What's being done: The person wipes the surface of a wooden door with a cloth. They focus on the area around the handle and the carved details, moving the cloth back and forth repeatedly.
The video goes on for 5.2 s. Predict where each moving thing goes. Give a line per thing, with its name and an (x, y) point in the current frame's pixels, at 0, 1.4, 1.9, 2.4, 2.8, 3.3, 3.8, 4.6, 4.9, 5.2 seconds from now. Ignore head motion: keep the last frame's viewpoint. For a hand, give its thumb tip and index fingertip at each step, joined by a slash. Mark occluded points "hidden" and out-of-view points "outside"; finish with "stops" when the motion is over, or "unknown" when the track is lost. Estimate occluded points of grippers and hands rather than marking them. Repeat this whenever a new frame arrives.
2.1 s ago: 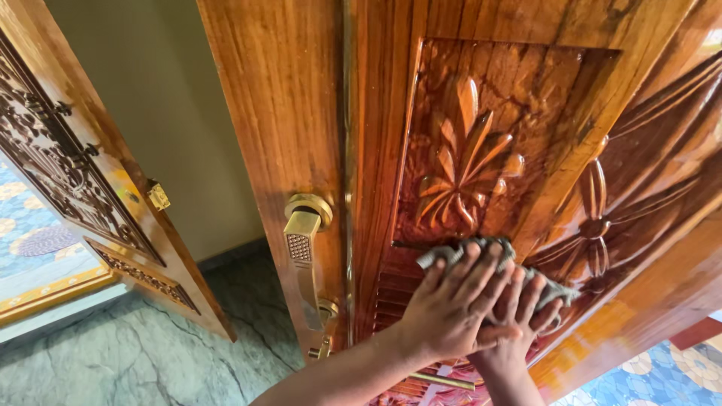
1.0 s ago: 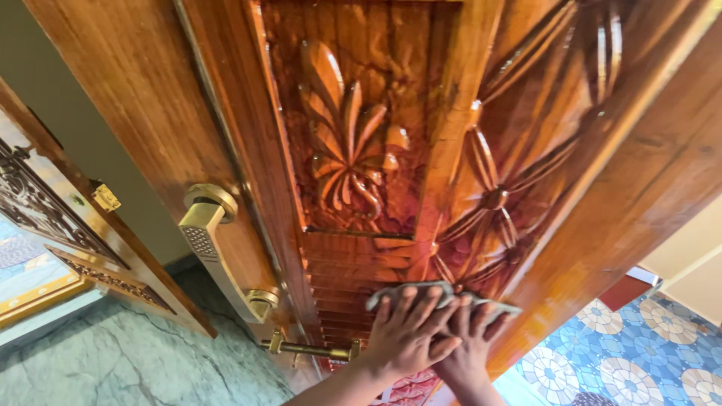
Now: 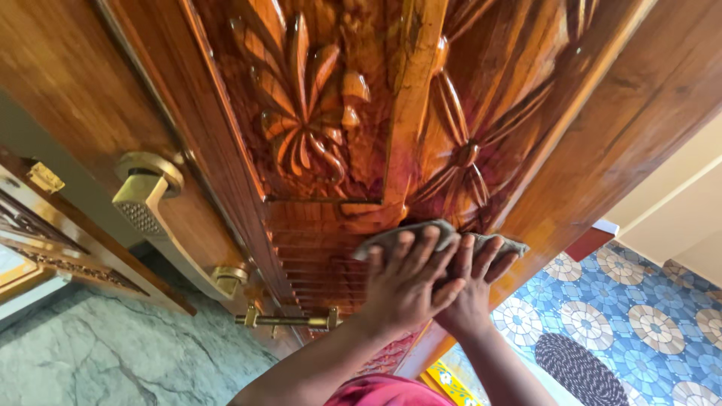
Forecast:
grey cleaning cloth: (444, 241) (329, 246) (350, 262) (305, 286) (276, 243) (293, 287) (163, 217) (136, 212) (184, 271) (172, 266)
left hand: (459, 284)/(450, 241) (333, 296)/(317, 247) (347, 304)/(350, 266) (305, 325)/(301, 286) (268, 283)/(237, 238) (275, 327)/(272, 289) (107, 268)/(85, 234) (85, 236)/(56, 206) (142, 282)/(135, 255) (126, 276)/(120, 246)
right hand: (424, 279)/(440, 246) (323, 280)/(326, 251) (325, 287)/(342, 257) (300, 316)/(306, 285) (269, 282)/(275, 248) (280, 319)/(292, 290) (174, 290)/(173, 258) (147, 259)/(140, 222) (183, 304)/(185, 270) (181, 300)/(172, 269)

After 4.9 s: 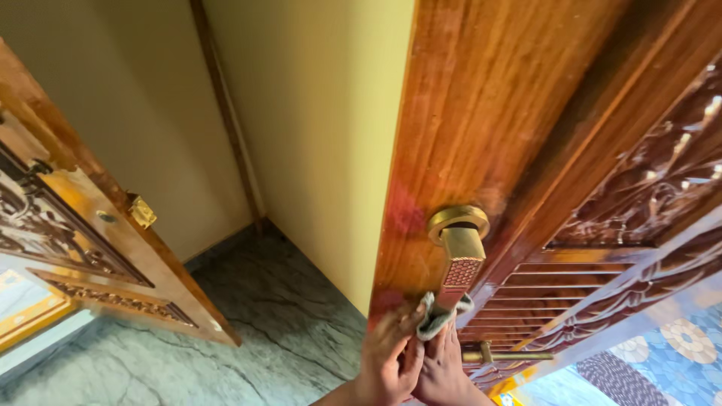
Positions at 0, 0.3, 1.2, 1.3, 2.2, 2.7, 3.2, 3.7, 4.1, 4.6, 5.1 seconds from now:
grey cleaning cloth: (440, 316) (444, 313) (423, 331) (419, 330) (383, 249) (411, 302) (383, 309) (468, 322) (573, 280) (571, 282) (573, 277)
left hand: (418, 334)/(421, 305) (420, 330)/(426, 298) (410, 340)/(414, 319) (411, 338)/(411, 314) (402, 304)/(400, 273) (410, 339)/(425, 315) (401, 337)/(406, 312) (464, 358)/(467, 326) (564, 301)/(551, 265) (567, 311)/(554, 276) (565, 308)/(575, 274)
right hand: (403, 349)/(417, 313) (409, 346)/(424, 314) (407, 344)/(408, 330) (398, 346)/(402, 323) (399, 350)/(409, 330) (394, 377)/(404, 375) (412, 384)/(403, 370) (485, 351)/(479, 340) (595, 311)/(606, 302) (573, 312)/(594, 285) (574, 308)/(598, 274)

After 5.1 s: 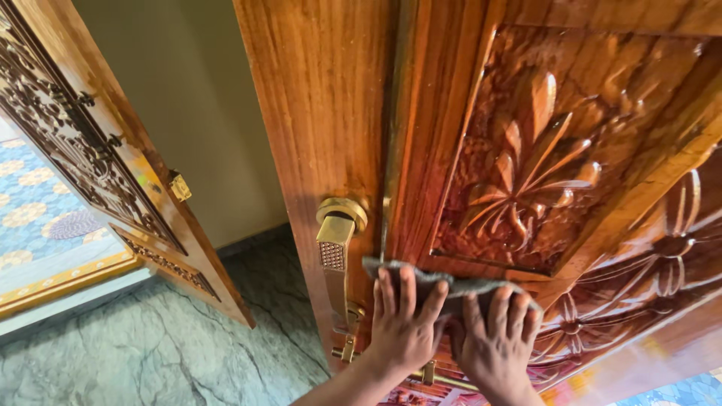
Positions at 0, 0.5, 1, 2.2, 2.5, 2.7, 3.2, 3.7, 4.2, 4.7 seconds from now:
grey cleaning cloth: (451, 289) (529, 270) (525, 314) (554, 255) (505, 307) (501, 273) (415, 298) (418, 265) (426, 278) (463, 251)
left hand: (441, 317)/(443, 283) (535, 313)/(534, 266) (535, 368)/(526, 310) (571, 329)/(544, 243) (509, 360)/(479, 299) (500, 340)/(491, 267) (423, 358)/(387, 299) (445, 294)/(437, 250) (428, 303)/(406, 261) (492, 313)/(482, 235)
right hand: (453, 320)/(473, 290) (530, 301)/(564, 270) (530, 344)/(551, 313) (530, 308)/(573, 258) (494, 332)/(521, 303) (481, 316)/(539, 276) (429, 337)/(437, 301) (435, 323)/(446, 291) (431, 310)/(437, 281) (477, 280)/(516, 244)

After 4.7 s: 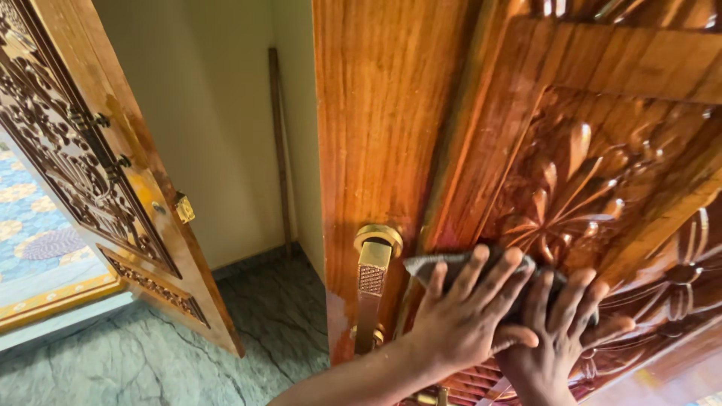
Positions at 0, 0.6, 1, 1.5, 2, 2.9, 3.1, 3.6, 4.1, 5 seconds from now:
grey cleaning cloth: (496, 282) (499, 349) (490, 317) (607, 349) (564, 365) (593, 335) (577, 292) (527, 329) (447, 316) (475, 345)
left hand: (529, 344)/(521, 269) (527, 405)/(513, 356) (518, 366)/(494, 309) (628, 396)/(633, 342) outside/(575, 363) (612, 388)/(611, 331) (598, 352)/(588, 285) (532, 374)/(533, 323) (452, 352)/(426, 305) (487, 392)/(475, 349)
right hand: (508, 310)/(547, 277) (507, 376)/(535, 354) (493, 345)/(517, 317) (578, 364)/(656, 365) (565, 390)/(588, 365) (568, 357)/(632, 342) (554, 313)/(644, 300) (513, 350)/(578, 336) (447, 343)/(456, 313) (480, 375)/(496, 345)

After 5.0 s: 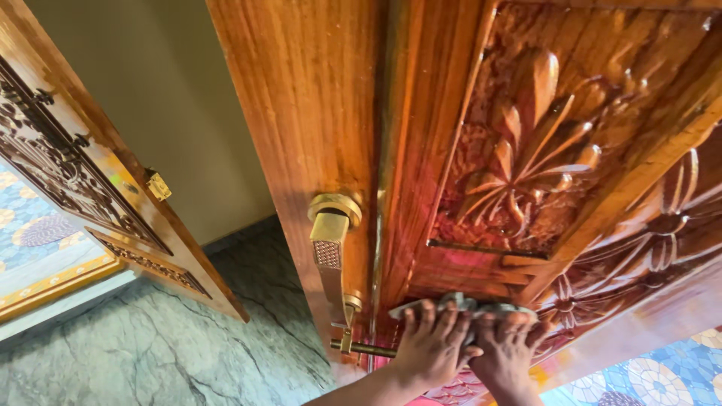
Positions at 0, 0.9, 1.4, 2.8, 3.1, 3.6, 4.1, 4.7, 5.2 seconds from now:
grey cleaning cloth: (465, 309) (618, 295) (588, 330) (514, 328) (556, 278) (482, 313) (446, 261) (454, 241) (450, 277)
left hand: (477, 354)/(464, 312) (641, 356)/(643, 296) (614, 376)/(616, 334) (517, 367)/(504, 324) (547, 330)/(541, 272) (482, 343)/(470, 299) (440, 313)/(405, 260) (454, 301)/(417, 236) (452, 322)/(415, 274)
right hand: (472, 337)/(487, 307) (606, 319)/(672, 303) (583, 358)/(613, 329) (507, 355)/(519, 322) (522, 303)/(588, 276) (472, 335)/(485, 311) (433, 297)/(440, 263) (444, 272)/(459, 239) (445, 312)/(442, 282)

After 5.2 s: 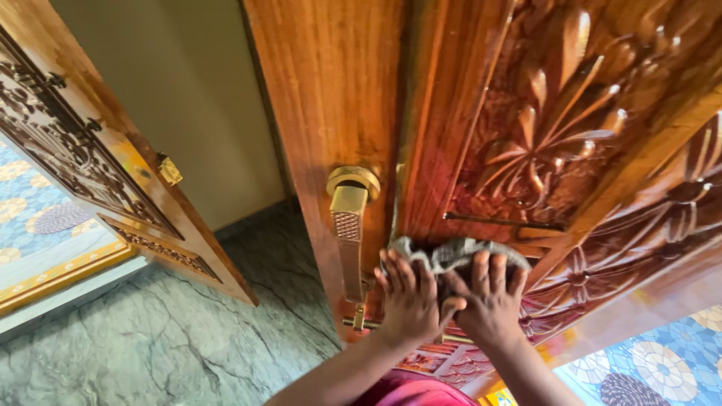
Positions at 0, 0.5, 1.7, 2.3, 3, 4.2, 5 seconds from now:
grey cleaning cloth: (456, 259) (524, 266) (656, 253) (646, 298) (619, 285) (476, 287) (469, 272)
left hand: (459, 303)/(421, 257) (528, 307)/(502, 250) (673, 316)/(640, 241) (648, 352)/(636, 295) (612, 344)/(591, 279) (458, 340)/(428, 280) (468, 362)/(433, 303)
right hand: (451, 294)/(448, 265) (508, 286)/(538, 252) (635, 284)/(657, 254) (604, 322)/(644, 293) (579, 314)/(617, 284) (456, 318)/(473, 287) (441, 287)/(468, 262)

